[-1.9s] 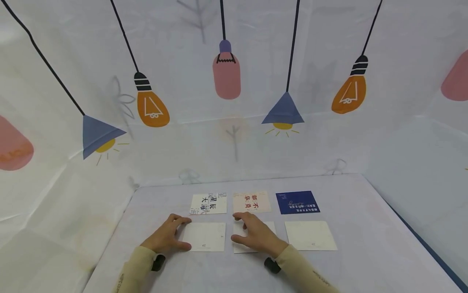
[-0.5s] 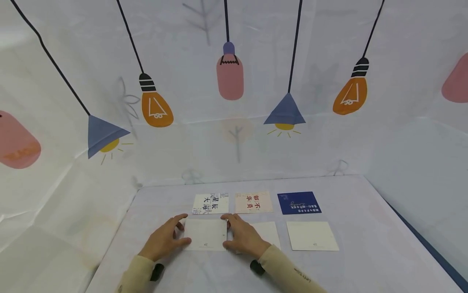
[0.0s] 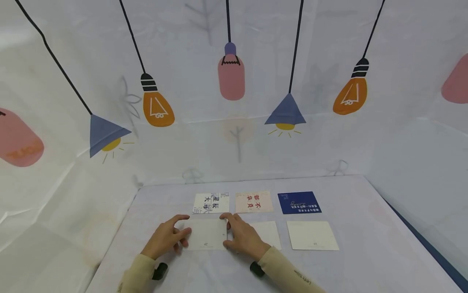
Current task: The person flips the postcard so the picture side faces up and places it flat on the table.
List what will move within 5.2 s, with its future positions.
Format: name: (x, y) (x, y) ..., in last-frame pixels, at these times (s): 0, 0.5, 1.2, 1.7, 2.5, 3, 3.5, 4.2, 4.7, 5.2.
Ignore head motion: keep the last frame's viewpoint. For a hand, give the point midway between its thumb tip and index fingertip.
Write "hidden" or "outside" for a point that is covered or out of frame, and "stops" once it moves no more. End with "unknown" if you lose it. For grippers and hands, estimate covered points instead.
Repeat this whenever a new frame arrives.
left hand: (189, 226) (188, 228) (187, 229) (187, 228) (186, 232) (187, 235) (187, 240) (188, 244) (188, 251) (190, 247)
right hand: (221, 234) (222, 228) (221, 232) (220, 231) (221, 234) (221, 238) (219, 244) (221, 247) (221, 252) (224, 249)

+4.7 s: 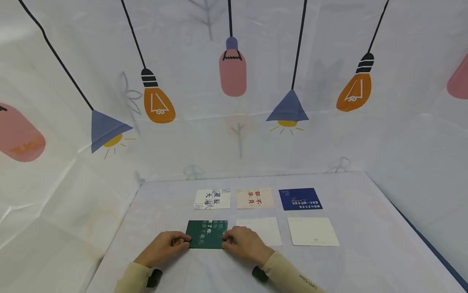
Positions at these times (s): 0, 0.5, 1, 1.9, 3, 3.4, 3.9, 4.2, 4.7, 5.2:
left hand: (189, 246) (192, 243) (201, 238) (230, 233) (241, 236) (241, 236) (240, 231) (240, 226) stops
right hand: (222, 247) (225, 244) (236, 236) (263, 230) (273, 230) (274, 231) (274, 233) (273, 231) (276, 227) (277, 229)

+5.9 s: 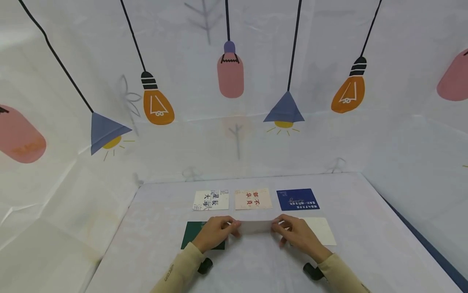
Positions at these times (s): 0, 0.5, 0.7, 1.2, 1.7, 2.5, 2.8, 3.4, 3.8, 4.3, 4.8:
left hand: (241, 230) (240, 229) (240, 230) (240, 237) (239, 241) (238, 241) (245, 232) (264, 231) (280, 232) (294, 231) (295, 233)
right hand: (274, 229) (271, 229) (271, 231) (272, 238) (272, 242) (271, 242) (274, 234) (289, 229) (300, 230) (317, 226) (326, 230)

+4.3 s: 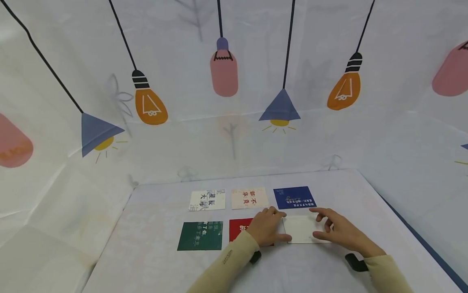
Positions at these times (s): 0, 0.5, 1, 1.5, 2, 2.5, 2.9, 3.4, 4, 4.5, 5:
blue postcard with white back: (306, 229) (307, 229) (307, 229) (306, 228) (307, 228) (307, 226) (308, 226) (308, 224) (308, 219) (308, 215) (308, 220)
left hand: (291, 230) (292, 232) (292, 232) (292, 231) (292, 229) (293, 223) (294, 222) (294, 219) (297, 220) (299, 221) (299, 230)
right hand: (314, 225) (323, 228) (324, 230) (323, 231) (324, 230) (323, 225) (329, 213) (329, 219) (330, 216) (328, 220) (329, 228)

